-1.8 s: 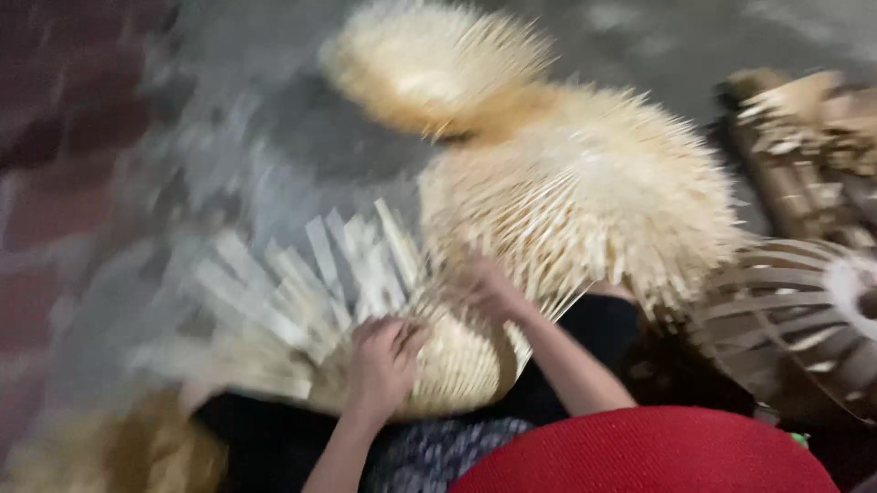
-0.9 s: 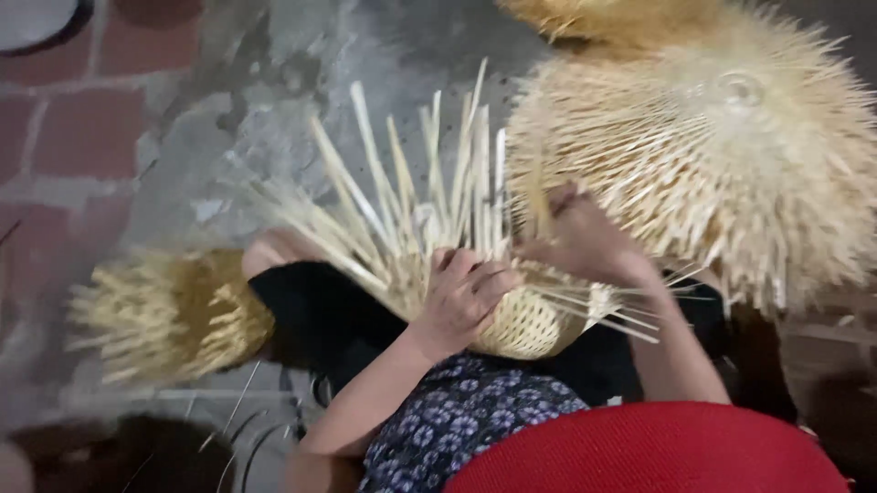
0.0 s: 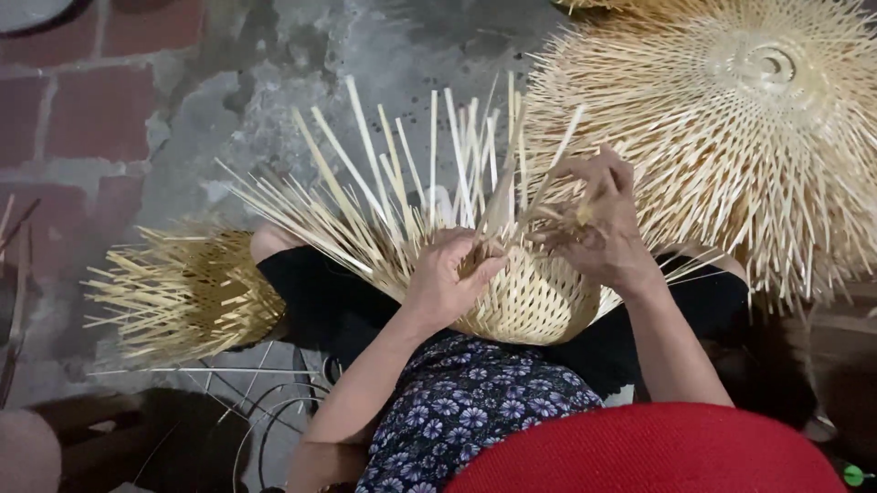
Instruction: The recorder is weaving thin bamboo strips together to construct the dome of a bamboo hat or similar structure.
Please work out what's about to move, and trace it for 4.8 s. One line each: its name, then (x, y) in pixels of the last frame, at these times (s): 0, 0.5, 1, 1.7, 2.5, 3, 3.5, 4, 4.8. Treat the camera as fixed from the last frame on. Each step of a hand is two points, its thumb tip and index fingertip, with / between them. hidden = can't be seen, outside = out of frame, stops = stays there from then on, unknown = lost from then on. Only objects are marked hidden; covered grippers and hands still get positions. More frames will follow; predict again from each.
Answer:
left hand: (505, 266)/(497, 259) (507, 268)/(501, 258) (516, 283)/(515, 275) (511, 266)/(501, 252) (525, 279)/(521, 271) (510, 279)/(521, 271) (514, 279)/(520, 268) (514, 274)/(522, 267) (507, 265)/(503, 258)
right hand: (528, 251)/(534, 234) (553, 204)/(546, 185) (531, 234)/(545, 208) (534, 252)/(534, 231) (539, 227)/(563, 204) (532, 229)/(547, 203) (556, 233)/(564, 193) (521, 234)/(559, 180) (534, 217)/(558, 191)

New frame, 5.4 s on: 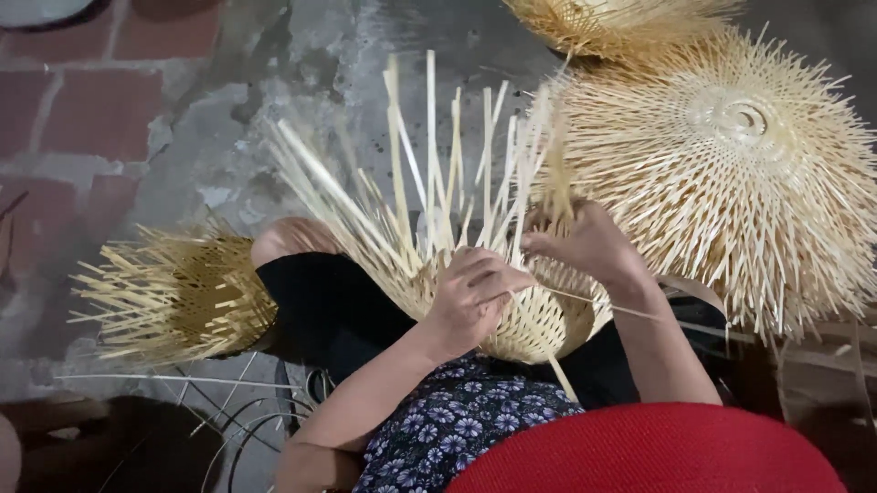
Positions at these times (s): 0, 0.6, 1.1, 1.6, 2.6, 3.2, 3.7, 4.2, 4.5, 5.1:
partly woven bamboo dome with long loose strips: (499, 285) (498, 286) (517, 277) (505, 265) (510, 268) (518, 268) (518, 264) (522, 273) stops
left hand: (518, 286)/(530, 281) (518, 273)/(513, 262) (481, 270)/(475, 218) (484, 248)/(481, 194) (495, 264)/(481, 255) (498, 260)/(492, 255) (524, 268)/(517, 224) (529, 275)/(540, 269) (532, 272)/(533, 265) (528, 273)/(527, 263)
right hand: (525, 241)/(538, 227) (533, 222)/(551, 210) (603, 230)/(600, 217) (579, 206)/(572, 184) (567, 201)/(574, 204) (567, 203)/(575, 203) (561, 207)/(575, 163) (548, 237)/(555, 199) (540, 237)/(555, 196) (542, 211)/(569, 204)

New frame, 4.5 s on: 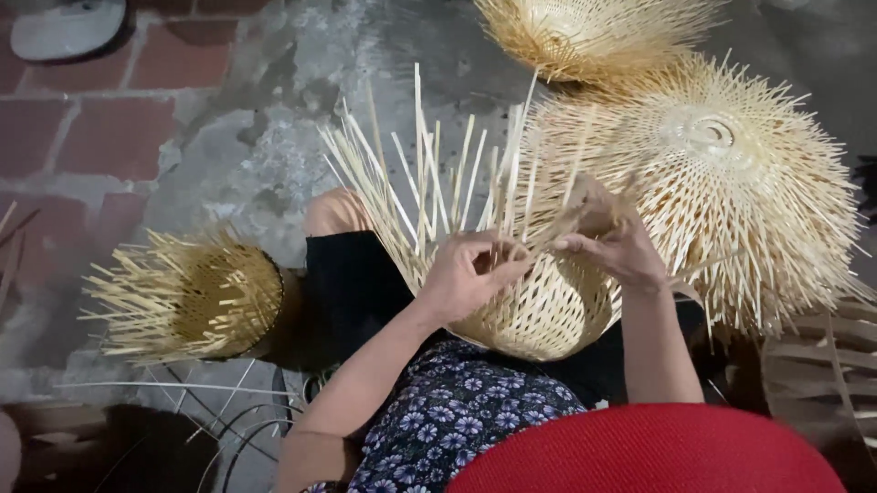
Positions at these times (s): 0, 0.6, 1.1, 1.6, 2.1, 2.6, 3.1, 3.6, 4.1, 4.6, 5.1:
left hand: (528, 273)/(529, 267) (524, 274)/(524, 264) (525, 284)/(528, 273) (526, 279)/(530, 272) (513, 270)/(517, 268) (519, 275)/(528, 270) (512, 271)/(529, 261) (519, 264)/(510, 258) (480, 247)/(485, 203) (495, 256)/(492, 220) (505, 270)/(491, 266)
right hand: (535, 241)/(549, 204) (537, 217)/(562, 212) (554, 214)/(568, 216) (543, 242)/(552, 219) (533, 226)/(556, 203) (531, 238)/(534, 199) (514, 232)/(533, 216) (533, 237)/(542, 227) (613, 247)/(615, 231) (570, 220)/(569, 215) (565, 219)/(566, 212)

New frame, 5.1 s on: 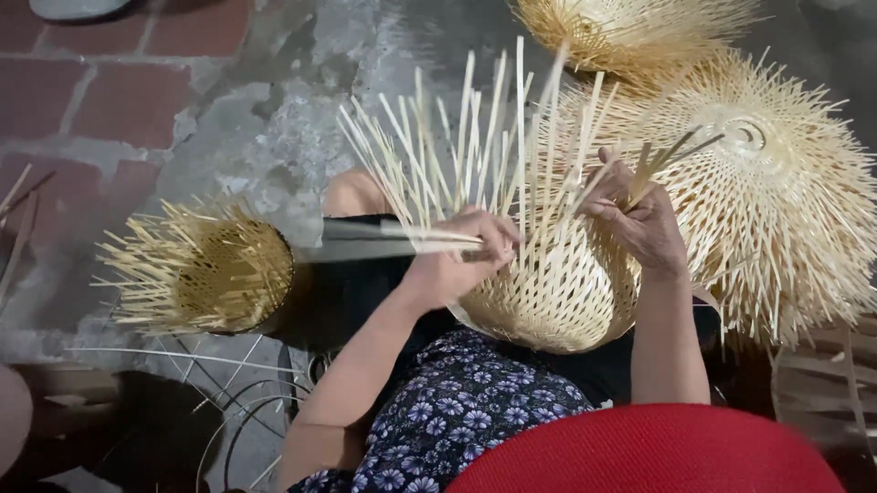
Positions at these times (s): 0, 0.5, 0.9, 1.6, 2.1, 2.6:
left hand: (522, 261)/(507, 256) (536, 266)/(523, 250) (544, 274)/(545, 262) (545, 273)/(550, 271) (545, 268)/(534, 248) (545, 257)/(527, 244)
right hand: (586, 212)/(588, 205) (577, 211)/(581, 205) (568, 229)/(572, 209) (556, 233)/(571, 205) (608, 243)/(587, 229) (575, 199)/(573, 183)

